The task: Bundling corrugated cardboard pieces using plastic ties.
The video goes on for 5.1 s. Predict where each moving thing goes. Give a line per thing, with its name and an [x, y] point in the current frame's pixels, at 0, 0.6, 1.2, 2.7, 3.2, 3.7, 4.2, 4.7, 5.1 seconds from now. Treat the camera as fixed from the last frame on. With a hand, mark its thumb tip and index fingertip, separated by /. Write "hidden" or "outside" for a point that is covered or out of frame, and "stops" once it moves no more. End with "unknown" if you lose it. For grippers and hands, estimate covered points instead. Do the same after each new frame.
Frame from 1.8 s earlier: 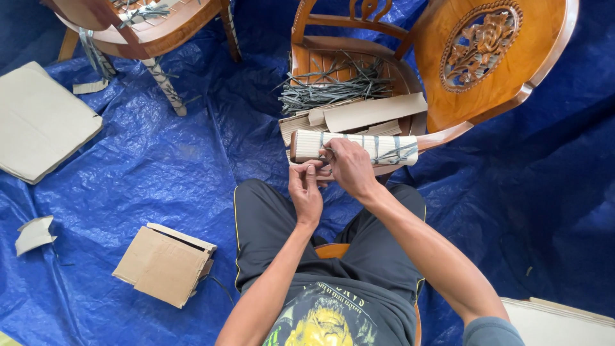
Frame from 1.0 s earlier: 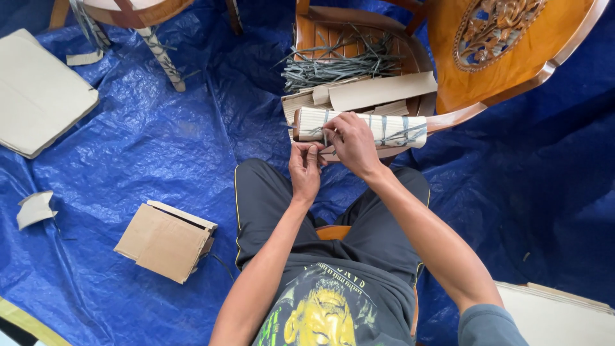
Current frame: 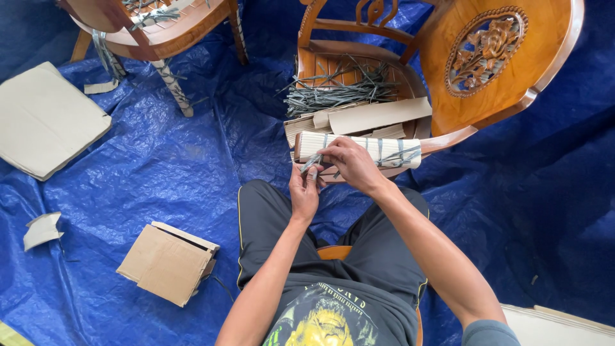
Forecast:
left hand: [314, 167]/[314, 169] [313, 168]/[314, 170] [312, 169]/[312, 172] [319, 163]/[314, 144] [315, 163]/[316, 154] [286, 149]/[298, 149] [317, 167]/[316, 160] [319, 166]/[317, 160] [317, 164]/[311, 160]

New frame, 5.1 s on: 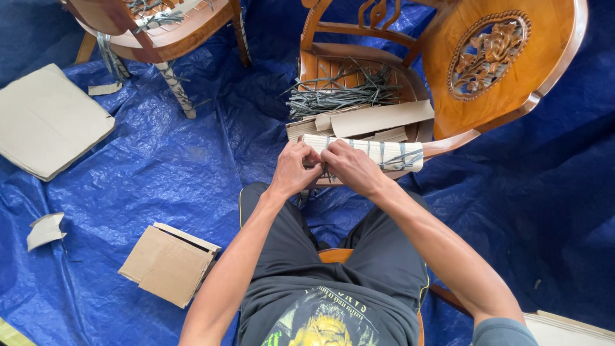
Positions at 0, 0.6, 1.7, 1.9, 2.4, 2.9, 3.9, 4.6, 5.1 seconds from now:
left hand: [321, 166]/[315, 162] [321, 164]/[314, 162] [317, 163]/[319, 157] [317, 162]/[318, 156] [317, 162]/[315, 158] [317, 159]/[312, 155] [318, 157]/[317, 153] [316, 153]/[312, 153] [313, 153]/[311, 150]
right hand: [326, 168]/[327, 160] [326, 165]/[329, 160] [327, 162]/[331, 160] [328, 164]/[332, 160] [325, 165]/[335, 166] stops

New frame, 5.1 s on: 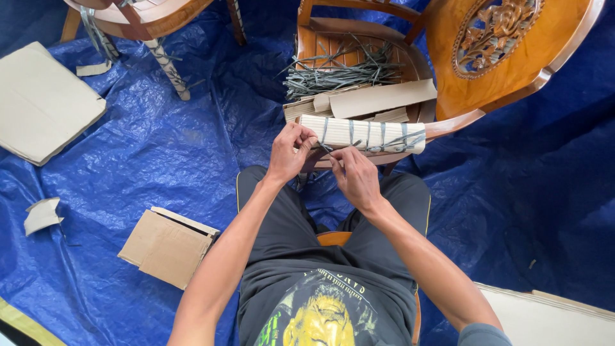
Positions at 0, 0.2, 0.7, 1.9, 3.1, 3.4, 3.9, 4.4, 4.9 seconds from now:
long smooth cardboard strip: [383, 98] [383, 98] [383, 98] [386, 90] [369, 67] [367, 64] [365, 91] stops
left hand: [314, 139]/[311, 136] [314, 141]/[312, 135] [315, 133]/[312, 131] [322, 113]/[316, 119] [316, 113]/[311, 120] stops
right hand: [332, 159]/[338, 156] [339, 155]/[345, 151] [377, 127]/[383, 124] [373, 94]/[374, 95] [361, 81]/[360, 81] [363, 76]/[361, 77] [353, 94]/[349, 94] [349, 109]/[351, 103] [354, 96]/[354, 96]

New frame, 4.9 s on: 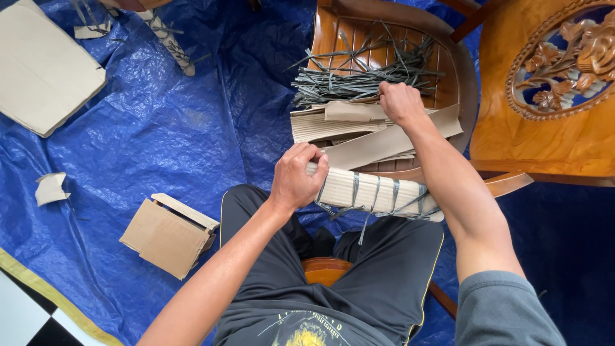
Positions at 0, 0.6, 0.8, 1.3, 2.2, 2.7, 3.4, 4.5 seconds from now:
short corrugated cardboard piece: hidden hidden hidden hidden hidden hidden [347, 115] [355, 62]
right hand: [384, 96]/[384, 95] [395, 96]/[400, 90] [391, 104]/[399, 102] [381, 110]/[384, 105] [371, 114]/[372, 101] [382, 109]/[382, 105] [385, 106]/[379, 102] [391, 103]/[392, 104]

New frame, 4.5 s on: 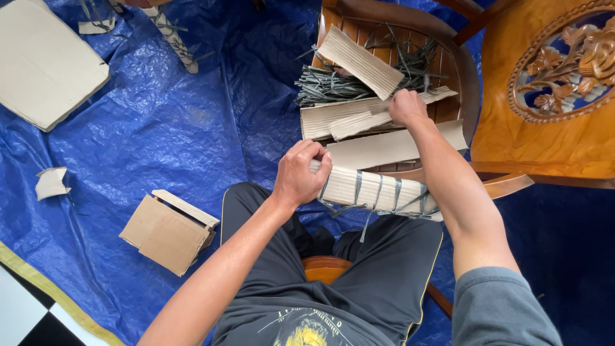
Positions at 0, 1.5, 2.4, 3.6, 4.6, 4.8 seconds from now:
short corrugated cardboard piece: [360, 62] [358, 45] stops
wide corrugated cardboard sheet: hidden [373, 106] [390, 96] [422, 62] [469, 187] [483, 192]
narrow torn corrugated cardboard strip: [389, 113] [389, 113] [393, 104] [399, 101] stops
left hand: [328, 155]/[322, 161] [328, 153]/[321, 159] [330, 154]/[323, 159] [336, 150]/[330, 153] [398, 161]/[386, 151] [467, 209]/[466, 171]
right hand: [393, 105]/[394, 106] [392, 109]/[388, 108] [410, 86]/[405, 82] [479, 69]/[476, 60] [513, 205]/[522, 203] [516, 209]/[528, 204]

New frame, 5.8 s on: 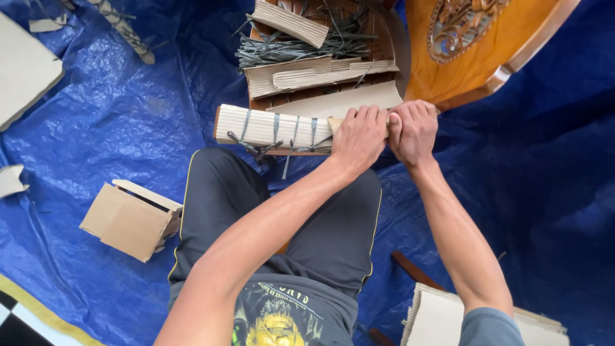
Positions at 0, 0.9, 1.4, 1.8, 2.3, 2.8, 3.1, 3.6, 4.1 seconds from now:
wide corrugated cardboard sheet: [382, 126] [375, 134] [373, 132] [371, 131] [361, 136] [381, 135] stops
grey plastic tie: hidden [341, 77] [341, 77] [352, 77] [357, 93] [384, 42] [453, 161] [363, 176] [363, 174]
left hand: [381, 132]/[380, 121] [373, 147]/[364, 130] [367, 149]/[359, 127] [367, 151]/[359, 127] [361, 155]/[354, 133] [372, 155]/[363, 132] [373, 151]/[362, 135] [369, 154]/[360, 136] [367, 152]/[359, 134]
right hand: [391, 111]/[391, 114] [386, 120]/[384, 126] [386, 117]/[389, 122] [361, 71]/[367, 70] [356, 85]/[362, 89] [384, 41]/[396, 23] [453, 157]/[452, 156] [374, 151]/[366, 157] [369, 151]/[362, 155]

